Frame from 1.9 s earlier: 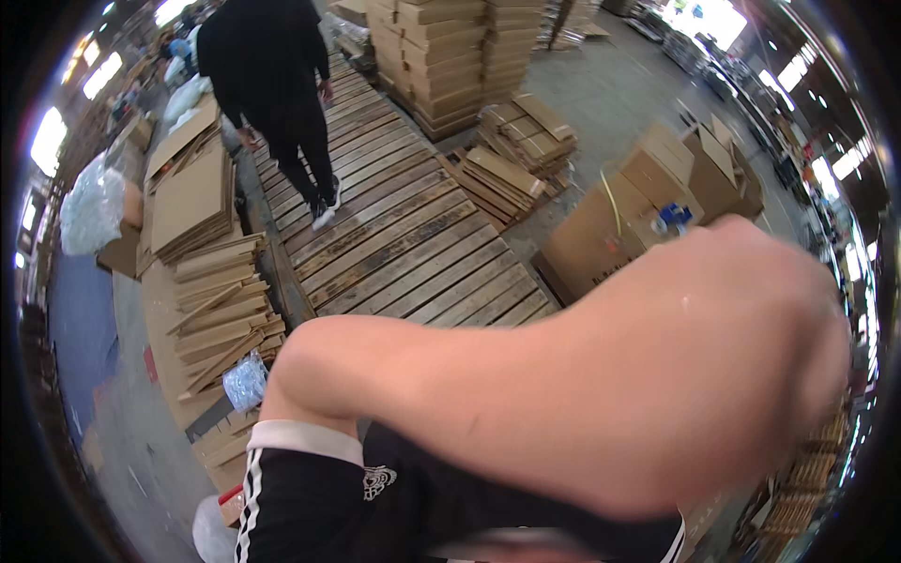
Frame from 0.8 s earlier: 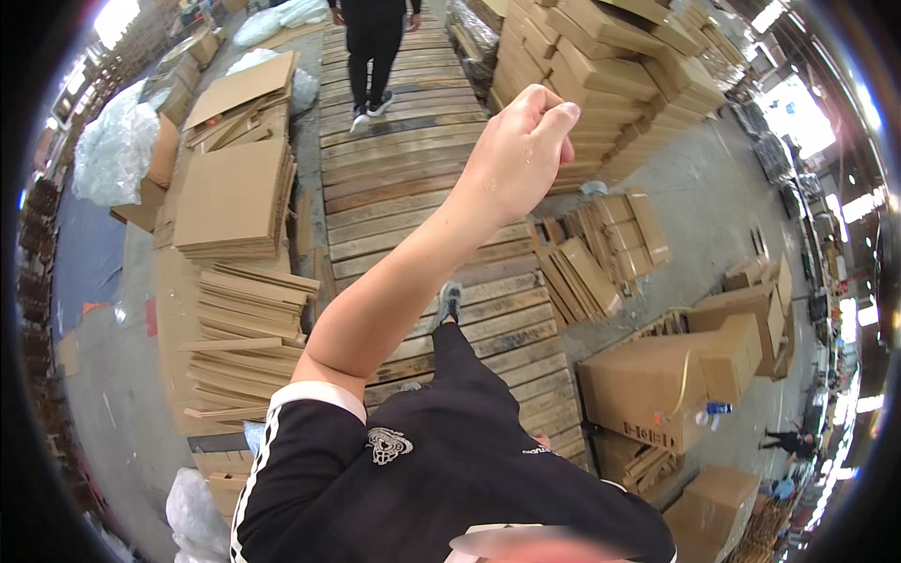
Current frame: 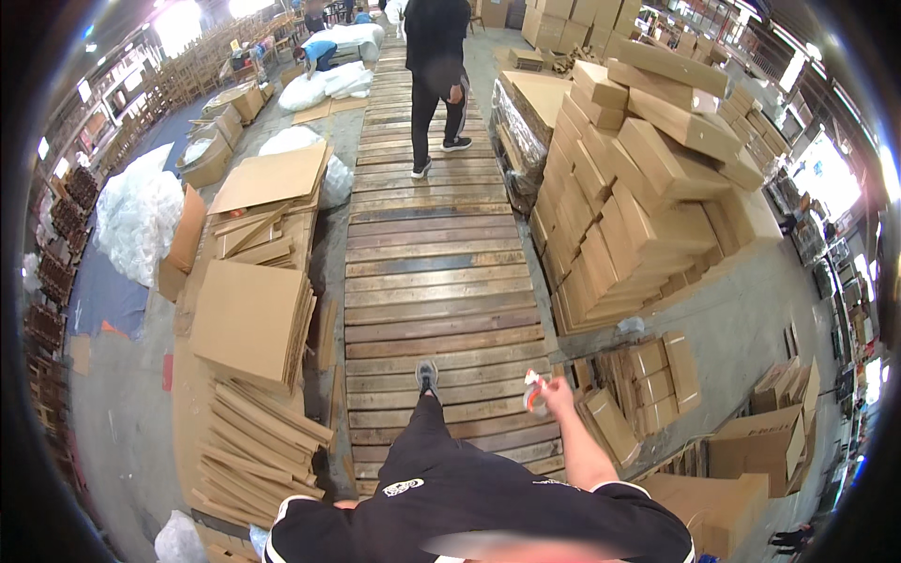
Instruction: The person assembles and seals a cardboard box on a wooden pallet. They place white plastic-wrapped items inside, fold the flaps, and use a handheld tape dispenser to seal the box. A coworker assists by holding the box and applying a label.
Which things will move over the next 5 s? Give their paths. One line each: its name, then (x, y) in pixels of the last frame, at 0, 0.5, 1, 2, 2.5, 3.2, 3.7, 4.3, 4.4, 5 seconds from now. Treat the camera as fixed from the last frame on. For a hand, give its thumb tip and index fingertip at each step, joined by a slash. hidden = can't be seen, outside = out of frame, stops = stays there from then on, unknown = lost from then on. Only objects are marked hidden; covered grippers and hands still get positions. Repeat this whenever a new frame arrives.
orange handheld tape dispenser: (535, 393) (543, 389) (545, 326) (556, 248) (530, 189) (545, 174) (549, 200) (548, 177) (549, 179) (557, 164)
left hand: (380, 486)/(375, 489) (416, 347)/(414, 354) (420, 311)/(425, 324) (499, 141)/(497, 159) (502, 133)/(499, 136) (543, 113)/(538, 118) (543, 120)/(537, 123) (545, 124)/(542, 126) (544, 122)/(544, 126) (546, 127)/(550, 131)
right hand: (539, 389)/(547, 387) (543, 385)/(550, 393) (544, 323)/(555, 321) (553, 244)/(563, 246) (532, 191)/(536, 188) (545, 172)/(550, 173) (547, 200)/(547, 201) (549, 174)/(551, 175) (550, 177)/(551, 177) (552, 192)/(552, 193)

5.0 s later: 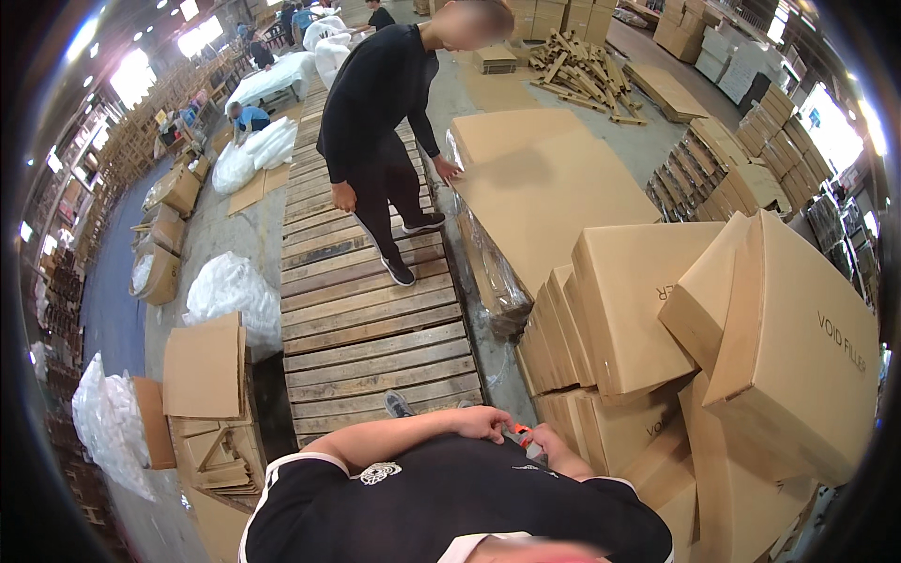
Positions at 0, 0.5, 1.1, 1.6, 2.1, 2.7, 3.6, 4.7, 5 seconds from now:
orange handheld tape dispenser: (528, 441) (532, 438) (525, 430) (534, 448) (528, 447) (534, 458) (537, 470) (513, 477) (503, 481)
left hand: (500, 444)/(511, 434) (519, 426)/(529, 427) (527, 471)/(536, 471) (533, 477)/(538, 472) (532, 486)/(539, 479) (531, 497)/(539, 490) (527, 506)/(536, 499) (499, 533)/(512, 527) (467, 538)/(484, 536)
right hand: (525, 438)/(526, 437) (523, 432)/(525, 426) (521, 432)/(523, 426) (529, 442)/(530, 440) (525, 441)/(526, 437) (529, 450)/(528, 447) (526, 456)/(526, 452) (524, 474)/(530, 464) (509, 484)/(519, 472)

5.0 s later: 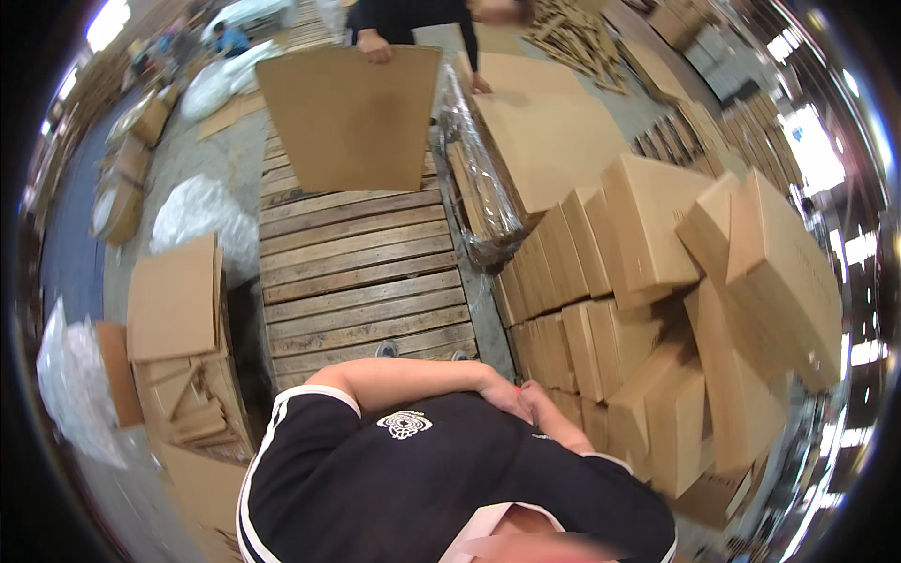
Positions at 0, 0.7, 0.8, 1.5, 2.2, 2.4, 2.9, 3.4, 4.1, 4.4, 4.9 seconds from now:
orange handheld tape dispenser: (524, 388) (505, 475) (502, 488) (487, 538) outside outside outside outside outside outside outside
left hand: (529, 432)/(534, 434) (323, 330)/(318, 323) (324, 324)/(320, 316) (483, 474)/(481, 464) (525, 483)/(523, 474) (550, 517)/(553, 510) outside outside outside outside outside
right hand: (514, 400)/(521, 389) (461, 448)/(466, 444) (461, 463)/(467, 460) (481, 541)/(486, 543) outside outside outside outside outside outside outside

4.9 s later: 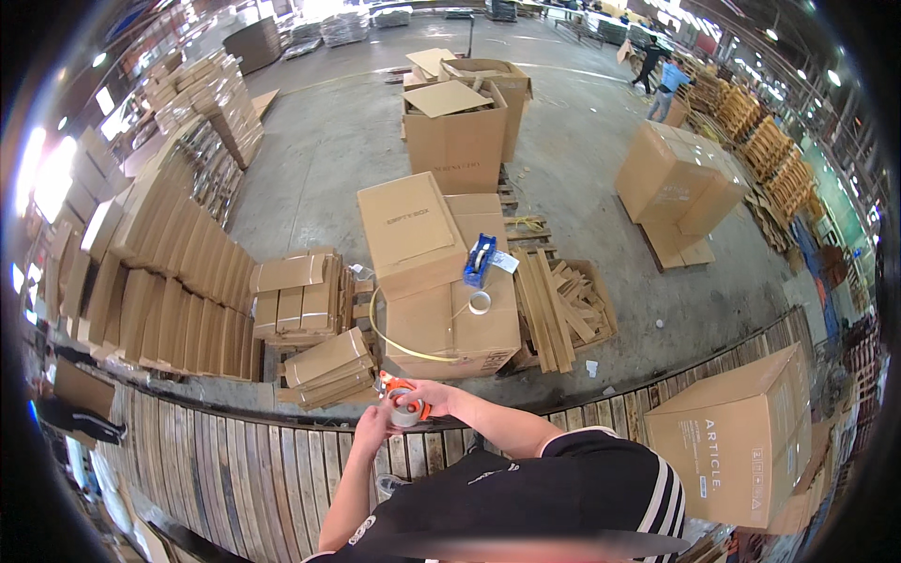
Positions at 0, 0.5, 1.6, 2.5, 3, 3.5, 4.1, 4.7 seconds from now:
orange handheld tape dispenser: (401, 403) (328, 479) (187, 486) (128, 456) (96, 433) (86, 419) (77, 408) (77, 401)
left hand: (386, 402)/(391, 416) (293, 442)/(312, 461) (168, 497)/(179, 490) (112, 450)/(122, 447) (84, 429)/(90, 425) (75, 411)/(81, 405) (66, 400)/(72, 397) (65, 396)/(72, 394)
right hand: (397, 401)/(384, 389) (322, 477)/(318, 476) (184, 488)/(194, 497) (127, 457)/(131, 461) (94, 433)/(98, 438) (86, 418)/(89, 421) (77, 407)/(79, 407) (76, 400)/(79, 401)

